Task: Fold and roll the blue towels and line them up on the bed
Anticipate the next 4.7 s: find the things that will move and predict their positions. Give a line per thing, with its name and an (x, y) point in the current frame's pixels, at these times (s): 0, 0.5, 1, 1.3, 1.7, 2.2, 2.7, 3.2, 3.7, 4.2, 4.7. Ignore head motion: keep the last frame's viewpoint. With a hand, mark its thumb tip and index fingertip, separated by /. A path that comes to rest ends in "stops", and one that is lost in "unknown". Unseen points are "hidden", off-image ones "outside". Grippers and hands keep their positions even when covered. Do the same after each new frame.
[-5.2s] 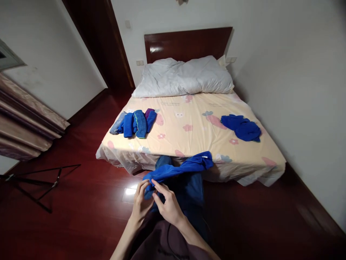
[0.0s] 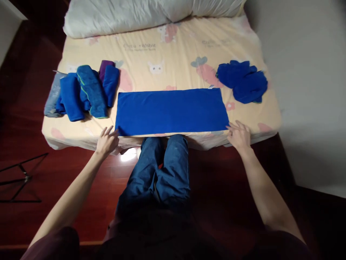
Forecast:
left hand: (118, 136)/(123, 131) (161, 118)/(160, 109) (147, 119)/(143, 110) (128, 122)/(121, 113) (132, 120)/(125, 112) (173, 116)/(175, 109) (134, 100)/(132, 93) (137, 117)/(133, 107) (137, 116)/(134, 106) (138, 117)/(135, 106) (135, 121)/(130, 113)
right hand: (230, 129)/(225, 124) (160, 117)/(160, 108) (177, 115)/(178, 107) (208, 113)/(212, 106) (199, 111)/(205, 102) (162, 120)/(163, 111) (161, 118)/(164, 109) (161, 117)/(162, 108) (187, 99)/(187, 91) (216, 91)/(218, 85) (225, 122)/(230, 115)

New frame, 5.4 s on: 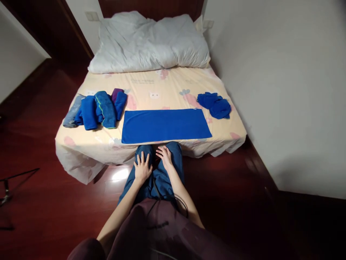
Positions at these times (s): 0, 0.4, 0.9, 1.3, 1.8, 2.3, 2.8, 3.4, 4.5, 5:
royal blue towel with white tag: (165, 125) (165, 125) (165, 125) (169, 124) (168, 125) (168, 123) (166, 121) (170, 118) (167, 95) (160, 131)
left hand: (151, 164)/(148, 154) (151, 165)/(148, 154) (152, 151)/(149, 151) (162, 112)/(163, 112) (166, 112)/(164, 110) (166, 107)/(164, 107) (165, 105)/(165, 104) (167, 91)/(166, 90) (132, 65)/(126, 61) (118, 114)/(115, 107)
right hand: (162, 147)/(163, 146) (165, 143)/(166, 141) (169, 138)/(167, 139) (170, 139)/(167, 137) (170, 139)/(167, 136) (170, 139)/(167, 137) (170, 136)/(167, 136) (184, 129)/(182, 133) (212, 69)/(214, 72) (206, 108)/(209, 107)

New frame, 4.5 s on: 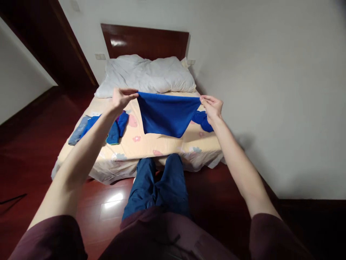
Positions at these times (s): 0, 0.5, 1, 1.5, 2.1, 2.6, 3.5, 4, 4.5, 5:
royal blue towel with white tag: (168, 113) (164, 140) (160, 130) (155, 118) (157, 134) (157, 139) (157, 141) (157, 140) (157, 140) (157, 136)
left hand: (143, 95)/(138, 92) (132, 128)/(129, 124) (140, 112)/(136, 109) (138, 131)/(135, 124) (140, 150)/(135, 146) (140, 157)/(136, 152) (142, 129)/(141, 129) (141, 127)/(141, 126) (142, 126)/(141, 125) (155, 128)/(152, 124)
right hand: (198, 96)/(200, 97) (197, 122)/(199, 121) (182, 108)/(184, 108) (178, 127)/(180, 126) (174, 145)/(178, 147) (175, 153)/(178, 152) (168, 128)/(169, 128) (167, 125)/(168, 126) (167, 123)/(169, 123) (159, 129)/(160, 124)

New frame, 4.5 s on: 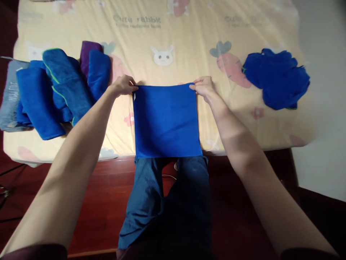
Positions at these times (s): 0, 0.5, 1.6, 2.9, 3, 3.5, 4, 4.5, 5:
left hand: (138, 88)/(135, 86) (163, 95)/(158, 84) (155, 147)/(153, 131) (141, 139)/(142, 139) (141, 138)/(140, 142) (140, 138)/(136, 146) (140, 138)/(138, 144) (140, 138)/(137, 137) (150, 153)/(152, 141)
right hand: (188, 81)/(191, 82) (171, 97)/(173, 85) (173, 143)/(174, 127) (197, 140)/(195, 136) (198, 138)/(196, 137) (200, 136)/(200, 143) (200, 134)/(198, 140) (199, 131)/(200, 128) (186, 146)/(183, 137)

